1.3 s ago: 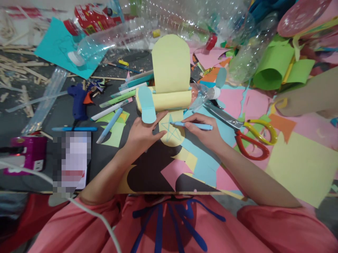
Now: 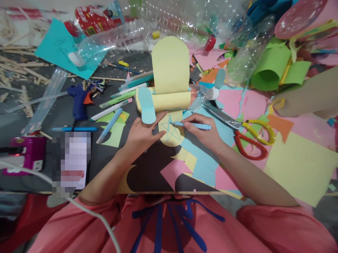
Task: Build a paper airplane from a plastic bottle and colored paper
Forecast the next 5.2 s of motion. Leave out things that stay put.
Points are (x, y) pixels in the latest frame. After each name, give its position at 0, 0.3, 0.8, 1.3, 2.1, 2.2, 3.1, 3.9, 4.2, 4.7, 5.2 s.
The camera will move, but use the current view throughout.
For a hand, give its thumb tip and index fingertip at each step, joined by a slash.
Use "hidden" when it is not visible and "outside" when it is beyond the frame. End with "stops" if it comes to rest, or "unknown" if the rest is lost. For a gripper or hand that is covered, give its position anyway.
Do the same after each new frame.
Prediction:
right hand: (182, 123)/(182, 126) (180, 126)/(182, 130) (183, 123)/(183, 127) (183, 121)/(184, 126) (181, 129)/(183, 135) (181, 129)/(183, 135) (182, 127)/(184, 132) (184, 122)/(184, 127) (182, 125)/(185, 130) (185, 122)/(186, 127) (183, 124)/(186, 130)

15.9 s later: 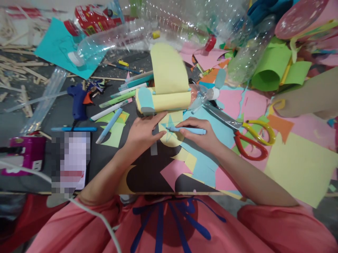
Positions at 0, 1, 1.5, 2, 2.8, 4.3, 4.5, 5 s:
light blue marker: (187, 130) (186, 129) (188, 130) (187, 128) (193, 125) (189, 138) (188, 140) (187, 145)
right hand: (179, 129)/(175, 131) (179, 128)/(175, 128) (180, 129)/(178, 131) (180, 127)/(177, 128) (185, 123)/(181, 123) (175, 137)/(176, 141) (175, 139)/(175, 144) (175, 144)/(175, 149)

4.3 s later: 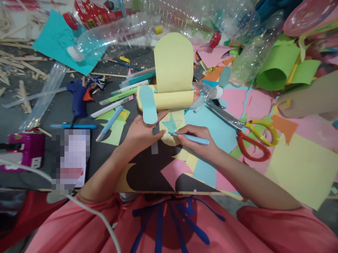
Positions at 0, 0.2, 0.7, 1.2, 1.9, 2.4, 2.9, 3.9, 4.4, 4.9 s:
light blue marker: (190, 138) (190, 139) (188, 144) (199, 132) (191, 138) (190, 141) (193, 137) stops
right hand: (177, 136)/(177, 140) (177, 138)/(176, 143) (176, 144)/(176, 149) (190, 125)/(185, 134) (177, 136)/(179, 139) (178, 141)/(180, 144) (180, 136)/(181, 139) (180, 134)/(183, 139) stops

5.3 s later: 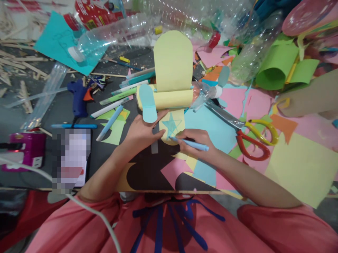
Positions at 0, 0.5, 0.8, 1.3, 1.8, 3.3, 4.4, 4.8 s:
light blue marker: (190, 143) (193, 138) (199, 125) (196, 126) (197, 128) (201, 126) (196, 126) (200, 126)
right hand: (177, 140)/(179, 146) (180, 133)/(184, 139) (185, 122)/(188, 125) (183, 125)/(183, 127) (185, 126)/(186, 129) (186, 122)/(192, 129) (183, 124)/(184, 128) (187, 122)/(190, 128)

